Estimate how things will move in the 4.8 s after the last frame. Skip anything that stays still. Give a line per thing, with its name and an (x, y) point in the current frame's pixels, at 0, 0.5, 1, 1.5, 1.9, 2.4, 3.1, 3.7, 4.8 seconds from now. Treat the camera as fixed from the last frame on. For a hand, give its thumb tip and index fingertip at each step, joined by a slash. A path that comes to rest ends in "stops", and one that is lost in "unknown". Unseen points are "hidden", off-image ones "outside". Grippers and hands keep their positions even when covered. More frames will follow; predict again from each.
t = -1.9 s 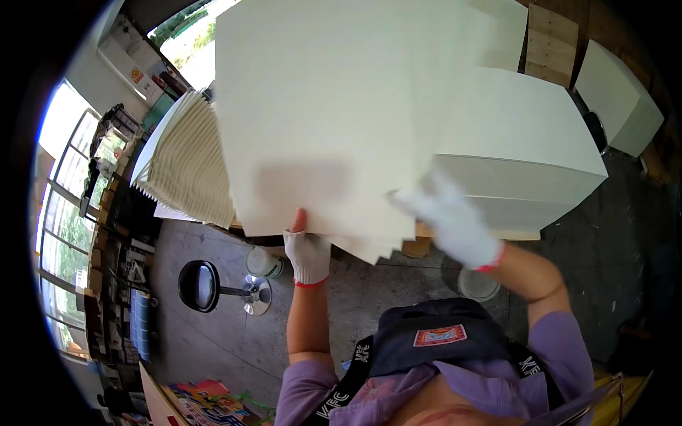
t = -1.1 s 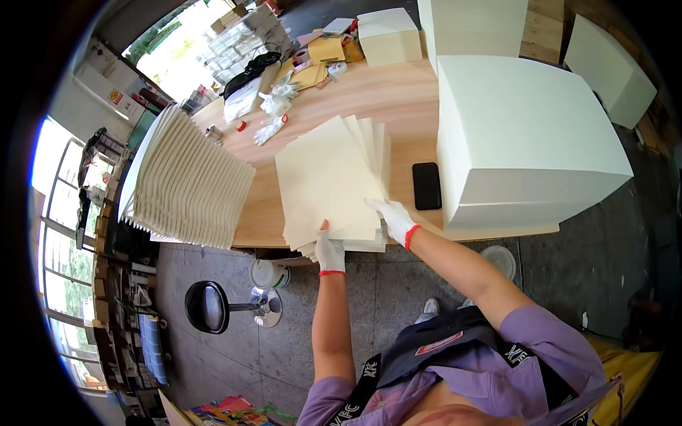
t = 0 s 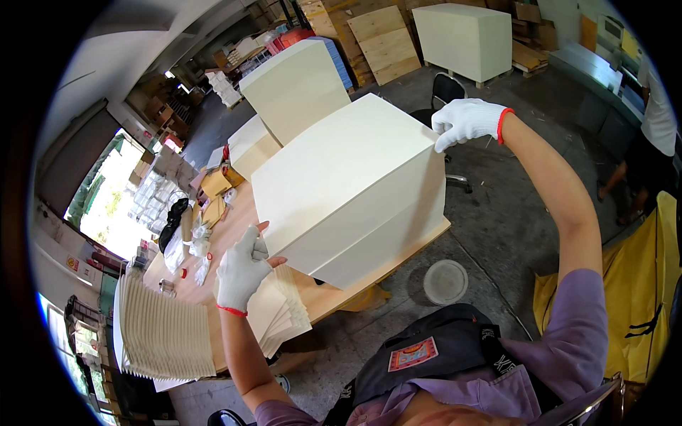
fanned batch of cream paper sheets: (339, 170) (341, 164) (324, 158) stops
left hand: (280, 260)/(264, 229) (284, 220)/(276, 197) (385, 142)/(388, 138) (389, 139)/(394, 129) (398, 145)/(397, 123) (403, 149)/(402, 127) (404, 150)/(400, 132) (406, 151)/(400, 134) (403, 149)/(406, 130)
right hand: (440, 151)/(452, 138) (429, 143)/(446, 145) (407, 124)/(429, 122) (419, 107)/(427, 127) stops

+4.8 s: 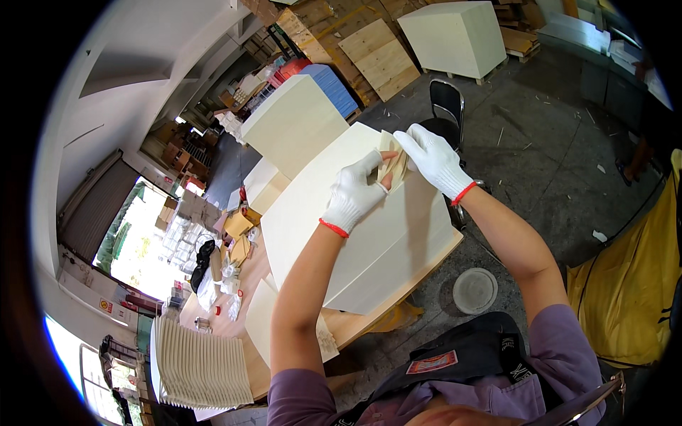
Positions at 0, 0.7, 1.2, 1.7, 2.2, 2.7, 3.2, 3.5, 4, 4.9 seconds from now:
left hand: (390, 177)/(390, 156) (390, 174)/(385, 161) (382, 167)/(379, 134) (395, 174)/(386, 153) (389, 171)/(385, 150) (393, 176)/(388, 160) (380, 164)/(390, 156) (386, 170)/(390, 160) (386, 167)/(389, 154) (382, 167)/(384, 138)
right hand: (397, 133)/(409, 147) (400, 134)/(411, 147) (399, 141)/(413, 147) (403, 137)/(411, 150) (399, 136)/(410, 150) (401, 134)/(411, 150) (403, 153)/(413, 148) (400, 136)/(403, 145) (400, 136)/(406, 149) (400, 144)/(410, 149)

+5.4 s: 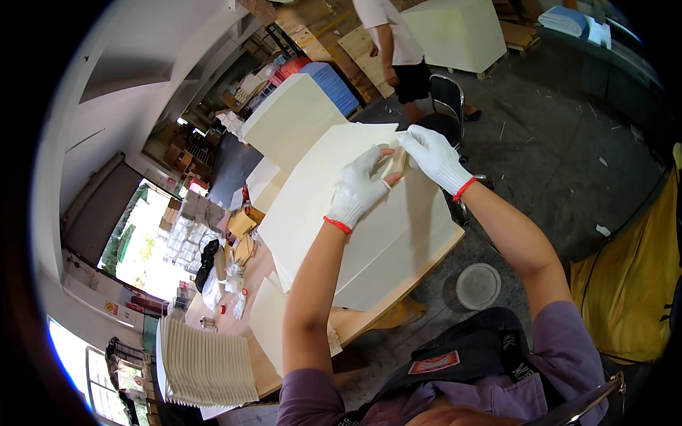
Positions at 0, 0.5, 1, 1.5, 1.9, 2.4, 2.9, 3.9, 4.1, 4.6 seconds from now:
left hand: (395, 170)/(388, 151) (386, 166)/(385, 146) (382, 166)/(388, 156) (387, 167)/(388, 153) (393, 171)/(391, 158) (386, 167)/(390, 154) (392, 181)/(398, 156) (390, 175)/(387, 161) stops

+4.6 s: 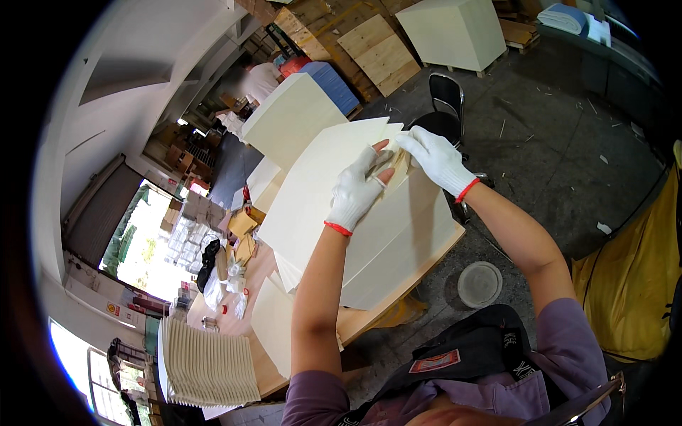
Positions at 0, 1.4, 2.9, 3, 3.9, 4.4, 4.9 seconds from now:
fanned batch of cream paper sheets: (324, 187) (325, 187) (320, 196) (324, 197) (231, 301) (283, 322) (284, 321)
left hand: (389, 172)/(384, 142) (393, 173)/(392, 160) (372, 269)/(376, 257) (356, 276)/(363, 264) (263, 360)/(256, 351) (295, 353)/(292, 352) (309, 360)/(306, 355)
right hand: (399, 136)/(410, 147) (403, 137)/(413, 145) (369, 172)/(362, 173) (385, 172)/(379, 172) (280, 328)/(280, 318) (304, 328)/(314, 329) (352, 333)/(361, 333)

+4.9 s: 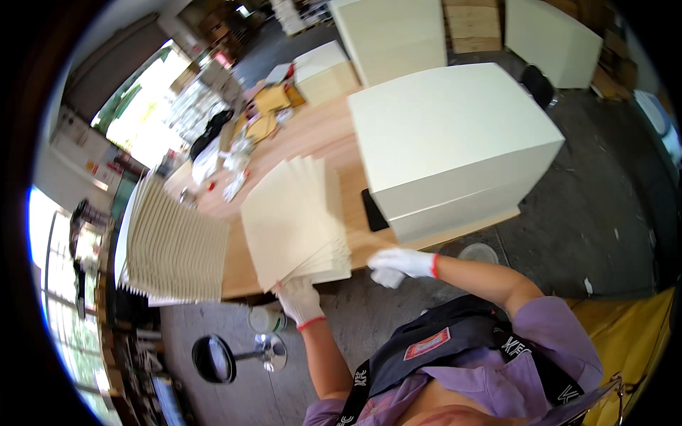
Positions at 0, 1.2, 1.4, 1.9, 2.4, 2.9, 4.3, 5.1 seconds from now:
fanned batch of cream paper sheets: (290, 220) (316, 219) stops
fanned batch of cream paper sheets: (450, 122) (434, 106) stops
left hand: (305, 276)/(302, 268) (517, 122)/(522, 114) (522, 122)/(524, 113) (526, 125)/(529, 107) (529, 129)/(531, 113) (525, 132)/(527, 117) (525, 125)/(531, 110) (531, 133)/(529, 113)
right hand: (375, 264)/(380, 266) (546, 95)/(548, 115) (557, 99)/(550, 119) (559, 105)/(549, 115) (557, 105)/(549, 113) (556, 108)/(548, 110) (547, 129)/(556, 131) (560, 110)/(547, 118)

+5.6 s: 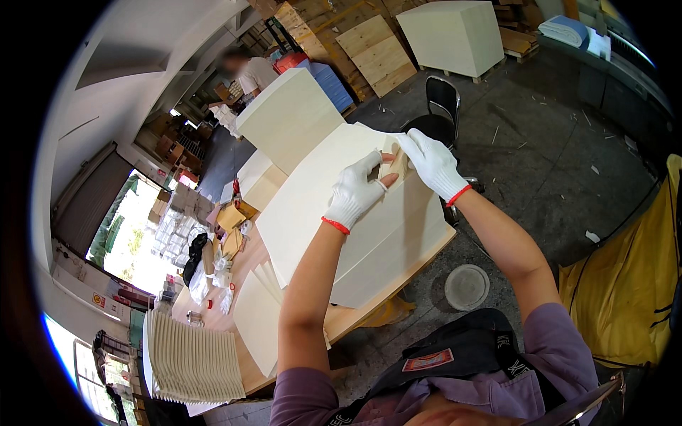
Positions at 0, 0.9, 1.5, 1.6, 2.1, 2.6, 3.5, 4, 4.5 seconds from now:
right hand: (401, 137)/(407, 146) (401, 136)/(410, 150) (411, 132)/(418, 143) (417, 140)/(430, 150) (396, 147)/(406, 150) (403, 138)/(409, 151) (403, 141)/(409, 147) stops

